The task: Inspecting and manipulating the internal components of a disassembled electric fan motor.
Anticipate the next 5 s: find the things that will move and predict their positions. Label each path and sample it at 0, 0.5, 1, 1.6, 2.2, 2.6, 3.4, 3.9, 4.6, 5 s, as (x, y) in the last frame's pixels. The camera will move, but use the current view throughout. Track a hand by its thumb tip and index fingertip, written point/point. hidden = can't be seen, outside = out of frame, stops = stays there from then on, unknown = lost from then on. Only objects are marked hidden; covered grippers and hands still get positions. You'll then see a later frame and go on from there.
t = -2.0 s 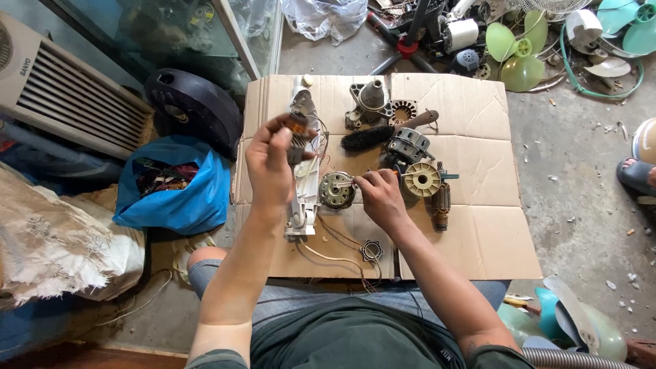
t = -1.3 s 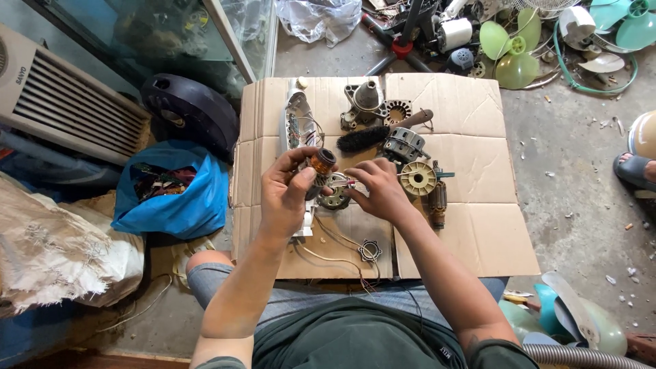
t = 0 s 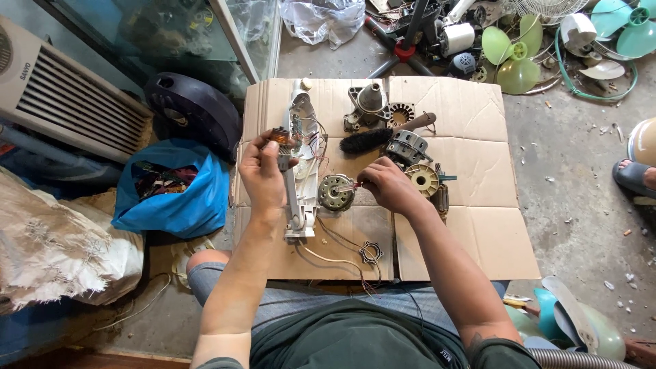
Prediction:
small copper-wound rotor: (280, 148) (265, 156) (301, 178) (308, 192) (343, 246) (367, 260) (363, 237) (368, 262) (359, 245) (348, 238)
left hand: (272, 142)/(272, 132) (258, 148)/(257, 141) (294, 176)/(298, 159) (302, 190)/(306, 172) (341, 251)/(352, 229) (367, 264)/(379, 248) (379, 252)/(368, 223) (378, 286)/(376, 247) (367, 261)/(365, 232) (360, 255)/(354, 225)
right hand: (363, 188)/(363, 183) (366, 181)/(366, 176) (362, 179)/(358, 174) (359, 183)/(356, 179) (365, 227)/(355, 205) (398, 263)/(378, 218) (388, 247)/(387, 248) (389, 246)/(392, 254) (380, 248)/(378, 246) (377, 235)/(370, 234)

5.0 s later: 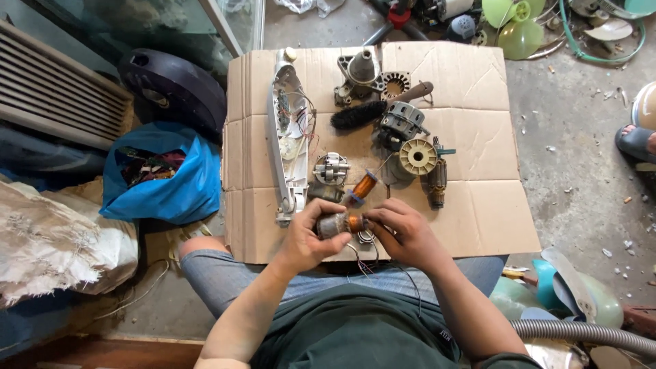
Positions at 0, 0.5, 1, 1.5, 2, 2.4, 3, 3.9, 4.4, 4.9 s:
small copper-wound rotor: (339, 224) (335, 215) (325, 214) (318, 209) (329, 215) (322, 209) (317, 202) (324, 203) stops
copper wire spool on a rod: (364, 187) (364, 187) (363, 193) (374, 197) (389, 197) (392, 199) (392, 160) (382, 164) hidden hidden
left hand: (352, 242)/(345, 211) (338, 225)/(345, 202) (323, 225)/(330, 201) (311, 219)/(318, 196) (333, 226)/(339, 202) (320, 218)/(327, 194) (316, 211)/(321, 188) (321, 213)/(325, 190) stops
right hand: (369, 221)/(362, 220) (351, 235)/(347, 235) (369, 198)/(353, 188) (373, 197)/(362, 188) (392, 199)/(381, 181) (397, 200)/(385, 182) (393, 166)/(382, 147) (386, 169)/(377, 151) (382, 169)/(371, 149) (369, 168)/(360, 148)

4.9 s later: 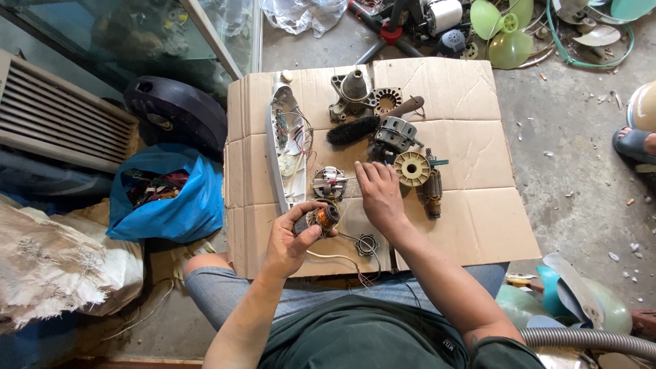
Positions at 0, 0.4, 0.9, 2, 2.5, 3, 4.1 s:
small copper-wound rotor: (321, 217) (320, 219) (318, 216) (317, 219) (320, 219) (322, 221) (294, 218)
copper wire spool on a rod: hidden hidden hidden (371, 177) (374, 207) (374, 207) (363, 191)
beige ribbed plastic spool: (411, 169) (411, 169) (411, 169) (411, 169) (411, 169) (388, 171) (393, 169)
long armature with green fan: (432, 187) (432, 187) (432, 187) (432, 187) (443, 166) (392, 179) (392, 179)
left hand: (319, 226)/(323, 204) (320, 227)/(324, 204) (316, 225)/(321, 204) (317, 228)/(322, 207) (316, 229)/(321, 207) (323, 229)/(329, 208) (294, 226)/(300, 203)
right hand: (366, 181)/(356, 162) (371, 183)/(361, 161) (367, 203)/(354, 187) (361, 191)/(363, 182) (415, 181)/(435, 150) (377, 188)/(402, 167) (354, 204)/(352, 195)

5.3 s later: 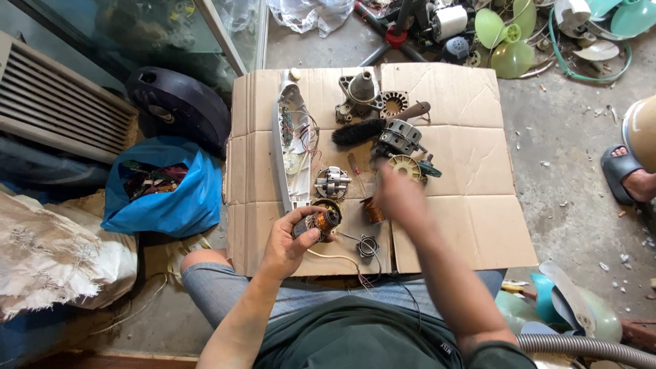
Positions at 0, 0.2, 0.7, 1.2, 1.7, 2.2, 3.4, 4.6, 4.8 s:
small copper-wound rotor: (320, 221) (321, 225) (318, 229) (314, 228) (316, 230) (317, 230) (316, 225) (326, 236) (327, 237)
beige ribbed plastic spool: (404, 169) (404, 169) (404, 169) (404, 169) (404, 169) (393, 173) (422, 131) stops
silver motor with black end: (399, 138) (396, 133) (387, 92) (329, 191) (323, 139) stops
conical metal gear housing: (361, 91) (361, 91) (361, 91) (361, 91) (361, 91) (361, 91) (361, 91) (381, 154) (385, 166)
left hand: (318, 229)/(323, 209) (323, 235)/(328, 212) (323, 239)/(328, 217) (320, 235)/(327, 217) (325, 238)/(329, 218) (326, 238)/(330, 219) (327, 233)/(328, 214) (338, 247)/(340, 227) (339, 248)/(341, 229)
right hand: (379, 193)/(381, 171) (382, 154)/(397, 115) (397, 104)/(416, 66) (349, 174)/(344, 170) (353, 177)/(360, 155) (382, 186)/(393, 153) (388, 136)/(411, 108) (392, 158)/(386, 134) (394, 172)/(384, 153)

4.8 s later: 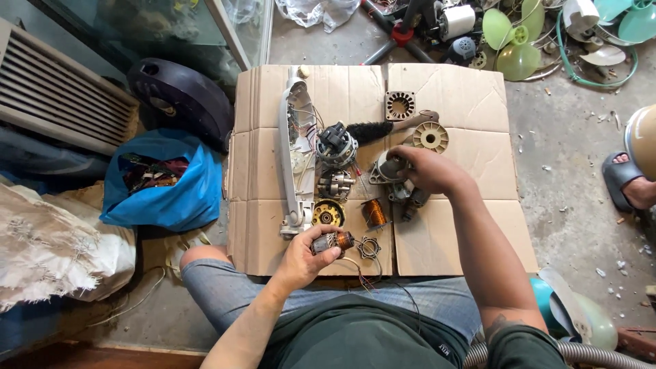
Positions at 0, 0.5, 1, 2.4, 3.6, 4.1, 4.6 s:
small copper-wound rotor: (332, 242) (330, 243) (332, 243) (324, 225) (327, 231) stops
copper wire spool on a rod: (373, 213) (373, 213) (373, 213) (373, 213) (379, 214) (386, 198) (398, 196)
long armature with green fan: (417, 198) (417, 198) (430, 202) (368, 119) stops
conical metal gear housing: (392, 170) (394, 176) (398, 177) (393, 178) (419, 182) stops
left hand: (345, 254)/(346, 233) (340, 251)/(341, 233) (345, 251)/(345, 232) (333, 239)/(333, 215) (340, 244)/(338, 219) stops
right hand: (401, 177)/(392, 157) (403, 181)/(398, 161) (427, 193)/(460, 184) (393, 195)/(395, 166) (389, 236)/(407, 241) (408, 222)/(406, 225) (454, 217)/(448, 216)

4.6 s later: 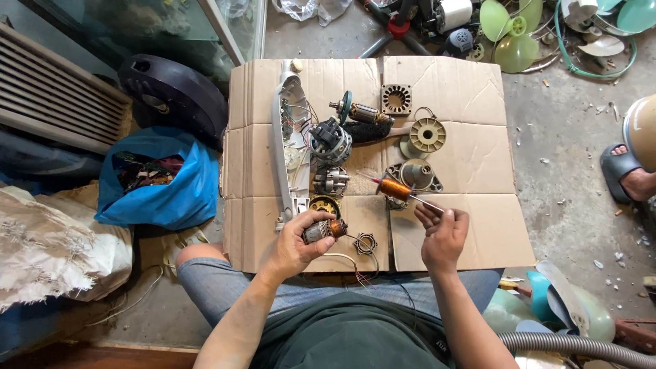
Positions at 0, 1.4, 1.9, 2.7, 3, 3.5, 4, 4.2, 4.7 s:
small copper-wound rotor: (324, 230) (326, 229) (347, 226) (350, 232) (343, 231) (346, 238) stops
copper wire spool on a rod: (395, 190) (367, 184) (370, 184) (370, 184) (370, 184) (364, 177) (380, 173) stops
left hand: (338, 243)/(336, 219) (337, 242)/(336, 219) (362, 241)/(359, 212) (363, 250)/(360, 216) (351, 241)/(355, 219) (354, 247)/(358, 227) stops
right hand: (451, 210)/(445, 209) (385, 192)/(399, 192) (360, 255)/(352, 232) (371, 236)/(368, 234) (381, 217)/(368, 200) (375, 185)/(365, 165) (393, 176)/(379, 162) (393, 178)/(380, 162) (391, 185)/(385, 163)

